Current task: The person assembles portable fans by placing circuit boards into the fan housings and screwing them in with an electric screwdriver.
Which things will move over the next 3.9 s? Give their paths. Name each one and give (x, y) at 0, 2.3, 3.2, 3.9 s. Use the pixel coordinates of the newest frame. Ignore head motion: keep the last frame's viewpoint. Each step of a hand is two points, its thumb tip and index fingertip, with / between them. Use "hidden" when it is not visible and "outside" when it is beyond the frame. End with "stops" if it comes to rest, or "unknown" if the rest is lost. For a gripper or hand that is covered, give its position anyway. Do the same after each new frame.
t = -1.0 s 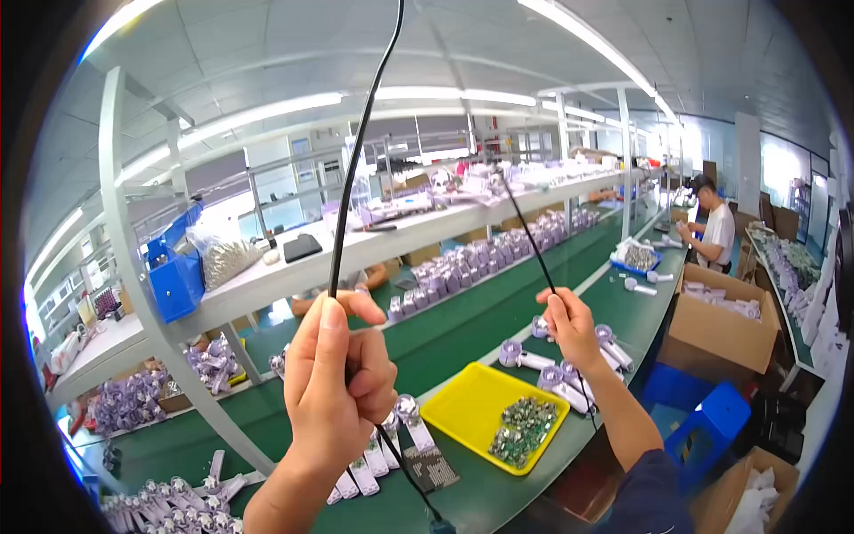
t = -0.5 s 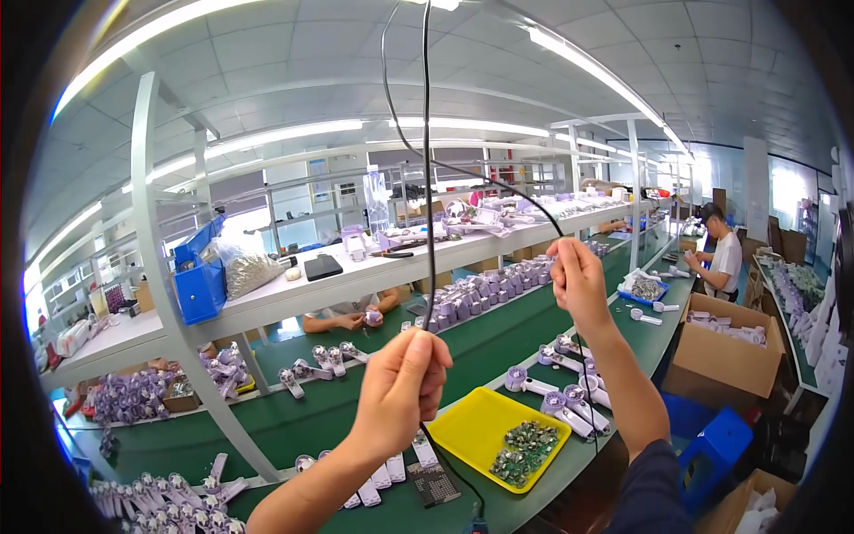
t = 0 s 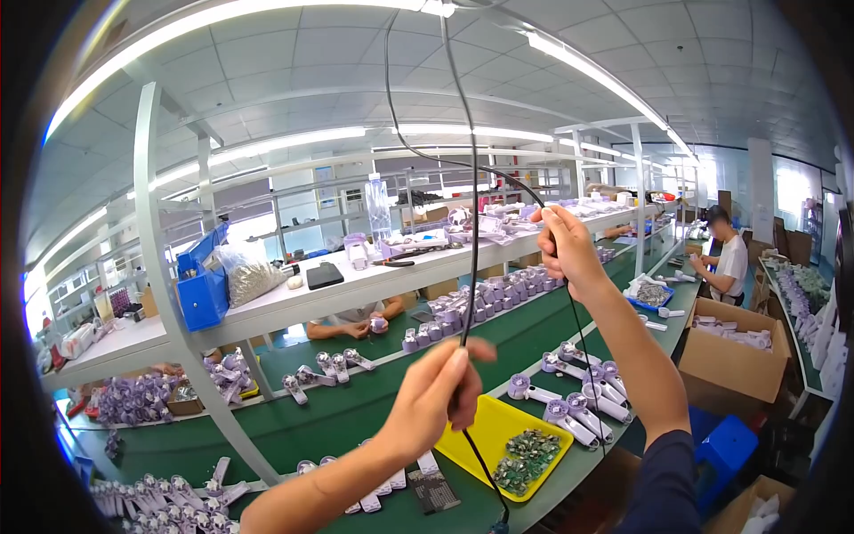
teal corded electric screwdriver: (499, 527) (487, 500) (489, 519) outside
thin black power cord: (542, 206) hidden (531, 424) (531, 424)
left hand: (461, 342)/(482, 352) (522, 390)/(536, 392) (259, 530)/(226, 521) (218, 475)/(193, 467)
right hand: (547, 212)/(535, 223) (677, 393)/(658, 381) (491, 507)/(477, 511) outside

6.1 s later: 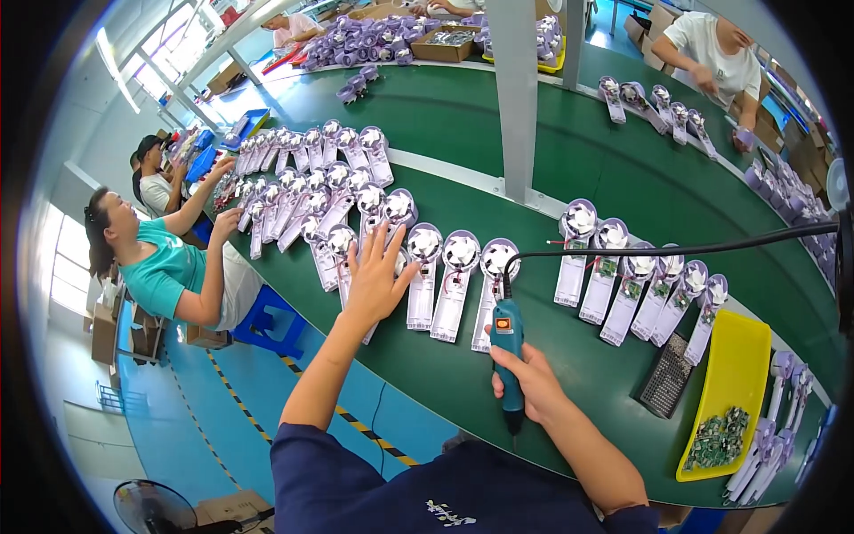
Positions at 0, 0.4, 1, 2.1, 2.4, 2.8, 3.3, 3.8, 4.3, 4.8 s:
teal corded electric screwdriver: (507, 358) (508, 360) (540, 435) (721, 434) (725, 430) (722, 420) (660, 447) (649, 455) (649, 451) (645, 446)
small green circuit board: hidden hidden hidden hidden hidden hidden (630, 463) (610, 440) stops
lilac fan housing: (491, 294) (491, 294) (491, 294) (563, 418) (549, 417) (570, 426) (585, 419) stops
lilac fan housing: (454, 283) (454, 283) (454, 283) (559, 351) (555, 352) (551, 366) stops
lilac fan housing: (422, 275) (431, 268) (471, 338) (479, 335) stops
lilac fan housing: (394, 220) (403, 218) (457, 284) (444, 284) stops
lilac fan housing: (370, 216) (376, 215) (417, 268) stops
lilac fan housing: (380, 296) (394, 291) (427, 362) stops
left hand: (415, 267)/(401, 229) (433, 257)/(408, 217) (466, 339)/(453, 286) (559, 413)/(577, 408) (542, 409)/(562, 404) (565, 418)/(579, 416) (617, 475)/(648, 443) (598, 457)/(610, 433) (596, 450)/(607, 433) (593, 447)/(603, 432)
right hand: (492, 350)/(486, 334) (492, 352)/(486, 337) (525, 451)/(525, 427) (703, 444)/(721, 426) (706, 437)/(722, 423) (700, 430)/(721, 415) (633, 462)/(634, 442) (609, 447)/(630, 426) (608, 449)/(630, 430) (608, 446)/(620, 434)

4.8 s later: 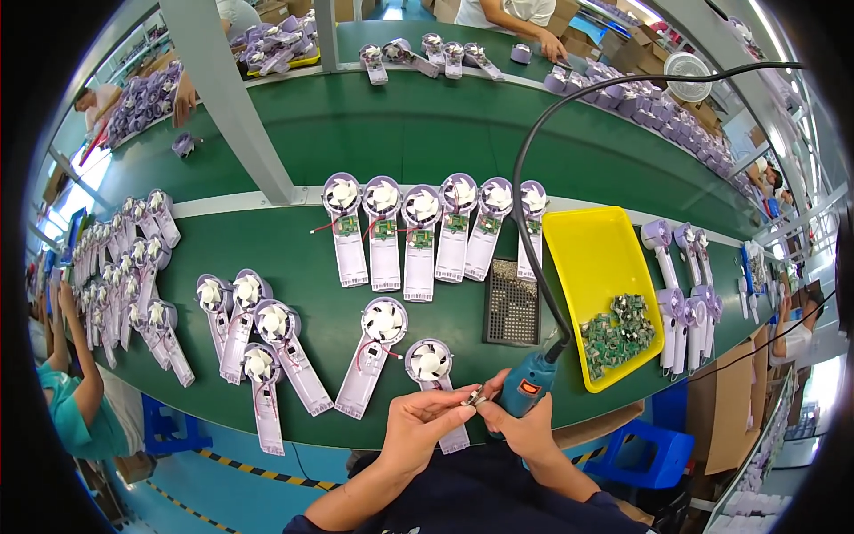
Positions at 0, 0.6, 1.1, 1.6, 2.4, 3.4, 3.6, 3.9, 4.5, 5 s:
teal corded electric screwdriver: (524, 387) (518, 384) (506, 385) (530, 396) (523, 380) (479, 368) stops
small green circuit board: (475, 396) (469, 394) (460, 393) (483, 418) (483, 398) (446, 394) stops
left hand: (466, 412)/(468, 394) (464, 409)/(464, 390) (453, 407)/(452, 389) (471, 435)/(472, 418) (444, 408)/(448, 392) (428, 395)/(426, 385) (429, 395)/(425, 385) (427, 400)/(423, 388) stops
right hand: (480, 406)/(489, 387) (474, 400)/(485, 384) (467, 403)/(472, 385) (490, 421)/(498, 399) (496, 393)/(497, 387) (452, 396)/(462, 384) (449, 398)/(461, 387) (447, 397)/(460, 385) (446, 397)/(458, 380) (445, 395)/(456, 378)

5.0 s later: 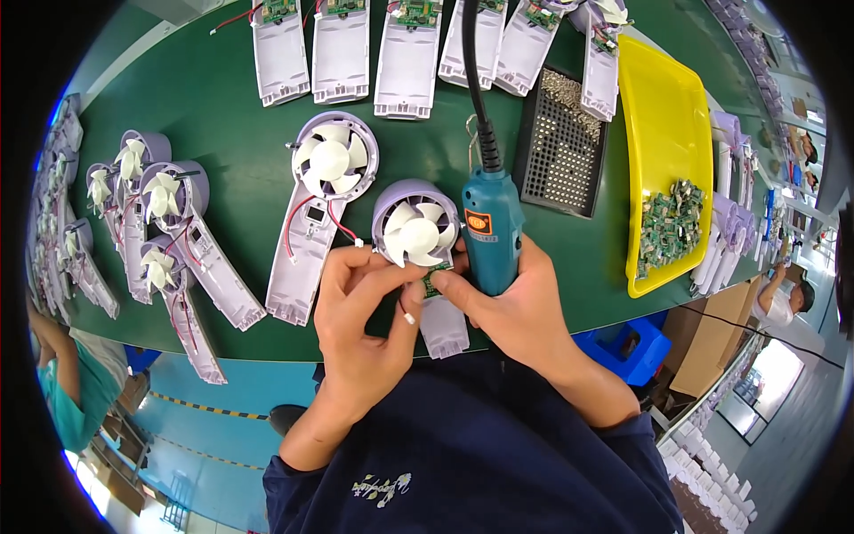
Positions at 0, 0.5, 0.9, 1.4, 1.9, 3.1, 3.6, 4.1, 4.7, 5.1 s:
teal corded electric screwdriver: (491, 232) (491, 225) (489, 230) (765, 229) (731, 191) (699, 315) (672, 320) (703, 333) (578, 220) (577, 218)
small green circuit board: (436, 280) (430, 278) (426, 267) (468, 230) (473, 225) (484, 220) (483, 220) (485, 216) (492, 239) (495, 242)
lilac fan housing: (430, 268) (430, 267) (425, 262) (468, 222) (470, 209) (480, 208) (477, 209) (481, 207) (490, 234) (494, 237)
left hand: (413, 288)/(406, 267) (427, 295)/(422, 257) (427, 287)/(418, 252) (464, 245)/(460, 212) (467, 244)/(461, 210) (476, 240)/(473, 203) (470, 245)/(474, 204) (474, 238)/(479, 198) (484, 259)/(488, 218) (486, 261)/(491, 221)
right hand: (438, 277)/(455, 245) (439, 272)/(456, 241) (451, 270)/(457, 241) (779, 304)/(781, 163) (758, 282)/(751, 113) (720, 407)/(747, 238) (701, 414)/(713, 224) (718, 400)/(757, 265) (510, 275)/(531, 222) (513, 275)/(526, 223)

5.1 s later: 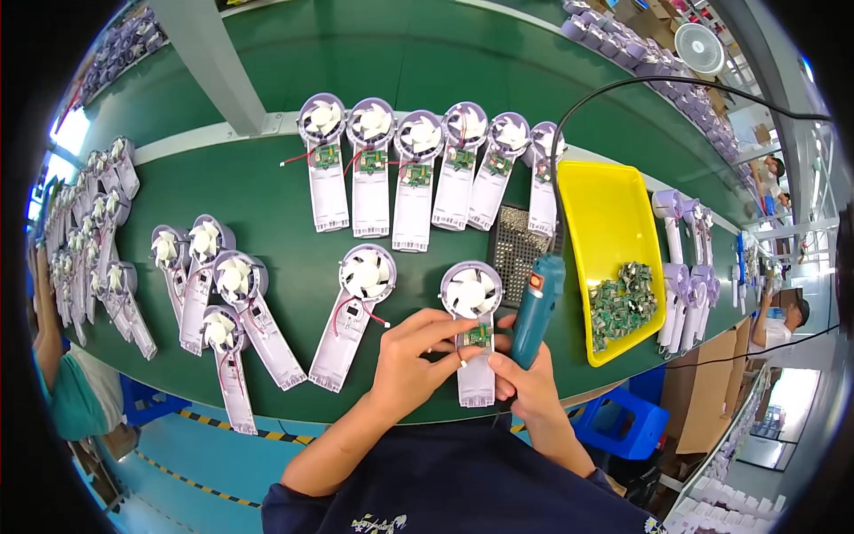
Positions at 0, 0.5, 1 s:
teal corded electric screwdriver: (536, 311) (528, 308) (402, 203)
small green circuit board: (476, 335) (468, 331) (341, 248)
lilac fan housing: (475, 331) (467, 328) (337, 247)
left hand: (471, 349)/(472, 320) (467, 346)/(467, 318) (342, 269)/(334, 225)
right hand: (491, 358)/(500, 321) (483, 354)/(494, 319) (363, 276)/(368, 241)

